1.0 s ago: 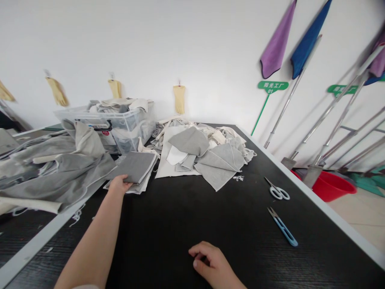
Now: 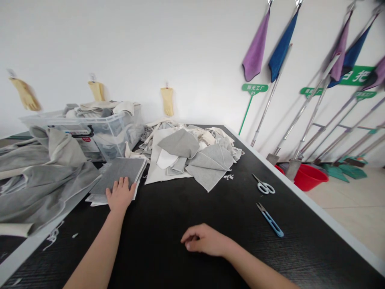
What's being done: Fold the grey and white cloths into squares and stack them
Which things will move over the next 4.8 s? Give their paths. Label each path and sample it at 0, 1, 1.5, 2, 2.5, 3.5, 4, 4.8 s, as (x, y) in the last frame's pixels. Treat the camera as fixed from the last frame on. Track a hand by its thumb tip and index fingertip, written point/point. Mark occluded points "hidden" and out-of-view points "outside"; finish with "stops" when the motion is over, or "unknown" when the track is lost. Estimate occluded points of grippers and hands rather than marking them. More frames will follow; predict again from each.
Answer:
light grey hemmed cloth: (211, 165) (209, 156) (206, 176) (195, 190) (179, 177) (177, 179) (176, 172) (191, 230)
left hand: (135, 185)/(128, 178) (136, 187)/(138, 180) (185, 191)/(177, 173) (150, 155)/(150, 147) (126, 144)/(127, 141) (127, 154)/(129, 150) (93, 129)/(90, 121) (129, 176)/(132, 173)
right hand: (189, 247)/(182, 243) (212, 162)/(211, 162) (212, 136)/(209, 136) (219, 134)/(215, 134) (216, 149)/(217, 146) (231, 148)/(226, 146) (249, 140)/(245, 138) outside

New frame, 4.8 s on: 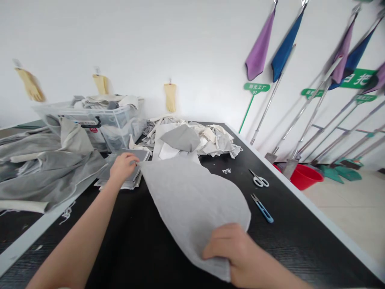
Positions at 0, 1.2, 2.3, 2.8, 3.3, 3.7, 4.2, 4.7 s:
light grey hemmed cloth: (192, 205) (176, 201) (171, 151) (182, 108) (185, 232) (185, 228) (185, 198) (185, 201)
left hand: (135, 163)/(138, 161) (147, 233)/(150, 237) (98, 69)/(86, 71) (100, 65)/(102, 63) outside (138, 235)/(141, 239) (152, 170)/(153, 172) (160, 175)/(157, 179)
right hand: (217, 262)/(204, 265) (224, 238)/(211, 230) (251, 113)/(252, 118) (266, 97)/(265, 100) (247, 268)/(245, 272) (233, 233)/(234, 238) (220, 177)/(221, 181) (215, 181)/(217, 185)

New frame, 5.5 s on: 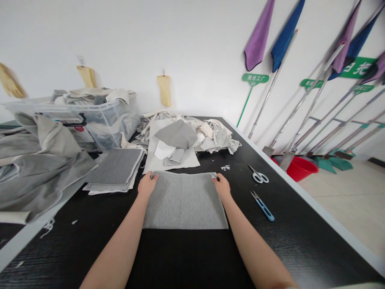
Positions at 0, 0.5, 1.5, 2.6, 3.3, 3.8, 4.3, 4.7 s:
light grey hemmed cloth: (185, 201) (184, 195) (180, 199) (181, 217) (177, 225) (178, 221) (176, 248) (177, 226)
left hand: (158, 175)/(156, 176) (155, 170)/(151, 160) (111, 176)/(103, 168) (149, 179)/(147, 180) (131, 189)/(131, 188) unknown
right hand: (214, 178)/(213, 179) (218, 172)/(218, 171) (257, 175)/(255, 173) (216, 188)/(214, 188) (227, 193)/(227, 195) (243, 227)/(240, 227) (244, 225)/(241, 226) (211, 190)/(214, 192)

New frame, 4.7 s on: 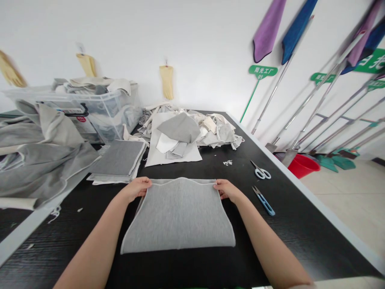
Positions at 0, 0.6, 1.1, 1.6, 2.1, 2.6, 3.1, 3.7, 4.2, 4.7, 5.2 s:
light grey hemmed cloth: (180, 217) (181, 212) (181, 212) (180, 211) (180, 209) (173, 207) (195, 200) (199, 198) (197, 207) (197, 208) (194, 214)
left hand: (153, 182)/(150, 183) (152, 180)/(150, 178) (151, 180)/(148, 180) (152, 176)/(150, 171) (148, 175)/(148, 172) (143, 180)/(142, 176) (158, 222)/(168, 214) (168, 212)/(173, 214) (171, 197)/(170, 188) (181, 184)/(166, 176) (179, 193)/(173, 181)
right hand: (214, 184)/(216, 185) (216, 181)/(215, 183) (215, 183)/(215, 181) (214, 183)/(214, 182) (220, 175)/(218, 177) (201, 217)/(196, 215) (207, 267)/(192, 230) (225, 238)/(212, 229) (225, 206)/(226, 194) (222, 198)/(227, 184) (217, 202)/(223, 184)

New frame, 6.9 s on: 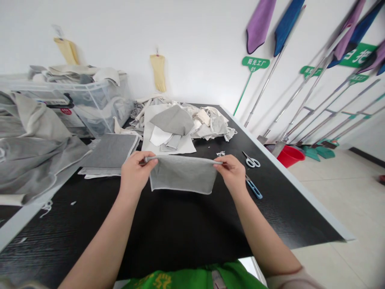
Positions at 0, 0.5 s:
left hand: (156, 159)/(155, 155) (152, 185)/(157, 183)
right hand: (215, 163)/(214, 161) (209, 189)/(202, 190)

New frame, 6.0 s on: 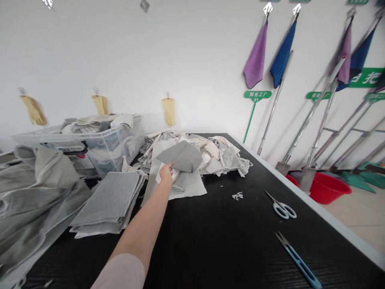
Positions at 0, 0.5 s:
left hand: (171, 165)/(171, 164) (172, 140)/(170, 137)

